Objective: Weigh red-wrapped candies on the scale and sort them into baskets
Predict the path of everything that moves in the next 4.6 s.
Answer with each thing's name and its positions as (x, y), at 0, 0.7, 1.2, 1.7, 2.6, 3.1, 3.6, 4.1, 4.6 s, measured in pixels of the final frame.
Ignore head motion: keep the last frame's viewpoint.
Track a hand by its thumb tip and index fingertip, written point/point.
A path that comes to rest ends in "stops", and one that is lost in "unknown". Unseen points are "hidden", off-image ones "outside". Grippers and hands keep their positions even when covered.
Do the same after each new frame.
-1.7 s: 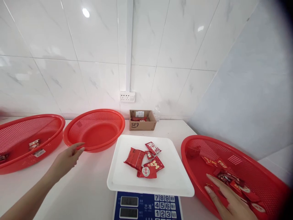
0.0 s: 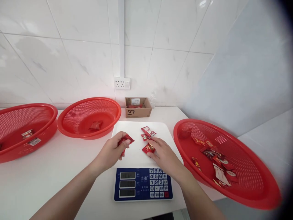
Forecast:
red candy with round white label: (127, 139) (132, 146) (104, 137) (78, 129) stops
red candy with pale gold characters: (148, 148) (140, 148) (120, 135) (105, 126) stops
red packet with white rectangular label: (148, 131) (148, 131) (146, 129) (146, 137) (137, 145) (135, 136) (143, 143) (144, 139) (144, 137)
small red candy with white mark: (145, 137) (145, 137) (144, 137) (143, 138) (143, 141) (149, 138) (153, 144) (157, 144) (156, 142)
left hand: (130, 139)/(131, 143) (141, 148)/(140, 144) (109, 121)/(103, 110) (141, 145)/(140, 132) (134, 133)/(134, 130) (138, 138)/(136, 131) (145, 144)/(145, 141) (137, 135)/(137, 143) (137, 133)/(139, 144)
right hand: (149, 151)/(145, 142) (146, 152)/(141, 145) (145, 142)/(141, 132) (147, 132)/(142, 133) (144, 140)/(142, 138) (151, 138)/(152, 136) (148, 140)/(150, 146) (151, 140)/(151, 144) (151, 138)/(153, 145)

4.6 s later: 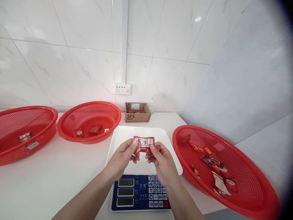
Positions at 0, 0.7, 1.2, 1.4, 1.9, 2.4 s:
red packet with white rectangular label: (144, 142) (137, 139) (140, 144) (144, 147) stops
small red candy with white mark: (156, 148) (152, 145) (152, 147) (150, 148) (148, 150) (148, 150)
left hand: (137, 138)/(139, 149) (133, 136)/(135, 144) (138, 142)/(133, 144) (141, 145)/(142, 143) (144, 146)/(141, 151) (144, 144)/(141, 150)
right hand: (151, 144)/(153, 151) (155, 142)/(150, 137) (156, 143)/(155, 141) (155, 144)/(155, 146) (150, 148)/(151, 153) (151, 149)/(152, 155)

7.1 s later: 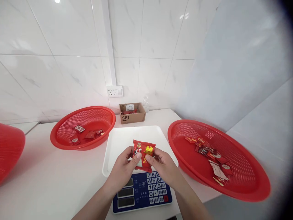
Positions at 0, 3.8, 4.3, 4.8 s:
large red snack packet with yellow text and couple picture: (143, 155) (130, 146) stops
dark red packet with black characters on white: hidden (178, 146) (180, 138) (183, 128)
right hand: (146, 153)/(140, 149) (181, 148)/(179, 143) unknown

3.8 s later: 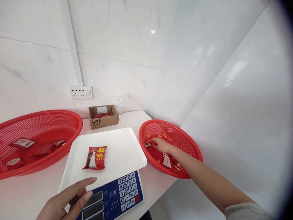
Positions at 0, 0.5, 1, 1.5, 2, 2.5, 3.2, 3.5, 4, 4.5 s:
dark red packet with black characters on white: (148, 145) (149, 138) (150, 128) (115, 149) (112, 154) (102, 162) (102, 165) (104, 168) (114, 157) (107, 164)
red candy with round white label: hidden hidden hidden (103, 165) (92, 153) (89, 154) (90, 152) (91, 153) (84, 151) (93, 163)
small bright red candy with gold text: hidden hidden hidden (115, 164) (113, 166) (121, 159) (122, 171) (124, 165) (128, 157) (131, 150)

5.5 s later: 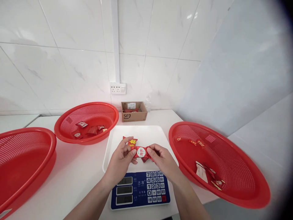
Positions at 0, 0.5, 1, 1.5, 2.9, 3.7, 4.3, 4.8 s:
red candy with round white label: (141, 152) (141, 151) (148, 141) stops
narrow red and yellow candy: hidden hidden hidden (152, 166) (129, 165) (126, 158) stops
small bright red candy with gold text: hidden hidden hidden (158, 181) (157, 167) (145, 165) (139, 173) (136, 170)
left hand: (138, 148)/(134, 138) (135, 146)/(133, 141) (133, 147)/(132, 140) (145, 177)/(147, 172) (128, 163)/(128, 158) (134, 171)/(136, 171) (138, 166)/(139, 176) (144, 173)/(142, 171)
right hand: (147, 147)/(148, 155) (148, 146)/(149, 154) (153, 137)/(154, 144) (152, 162)/(147, 162) (150, 164)/(147, 162) (144, 166)/(143, 147) (142, 170)/(138, 151) (138, 175)/(141, 180)

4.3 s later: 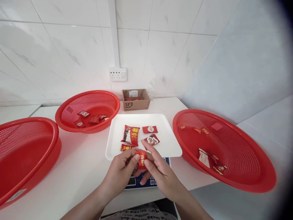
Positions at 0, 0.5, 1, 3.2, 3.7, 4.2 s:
small bright red candy with gold text: (142, 159) (139, 157) (135, 149) (139, 142) stops
pale pink and red packet: (204, 158) (204, 158) hidden (203, 141) hidden hidden
left hand: (141, 154)/(142, 163) (147, 161)/(144, 158) (140, 149)/(138, 145) unknown
right hand: (145, 158)/(140, 139) (140, 162)/(144, 166) (185, 143)/(178, 137) (207, 145)/(206, 142) (194, 140)/(193, 138) (200, 136)/(196, 136)

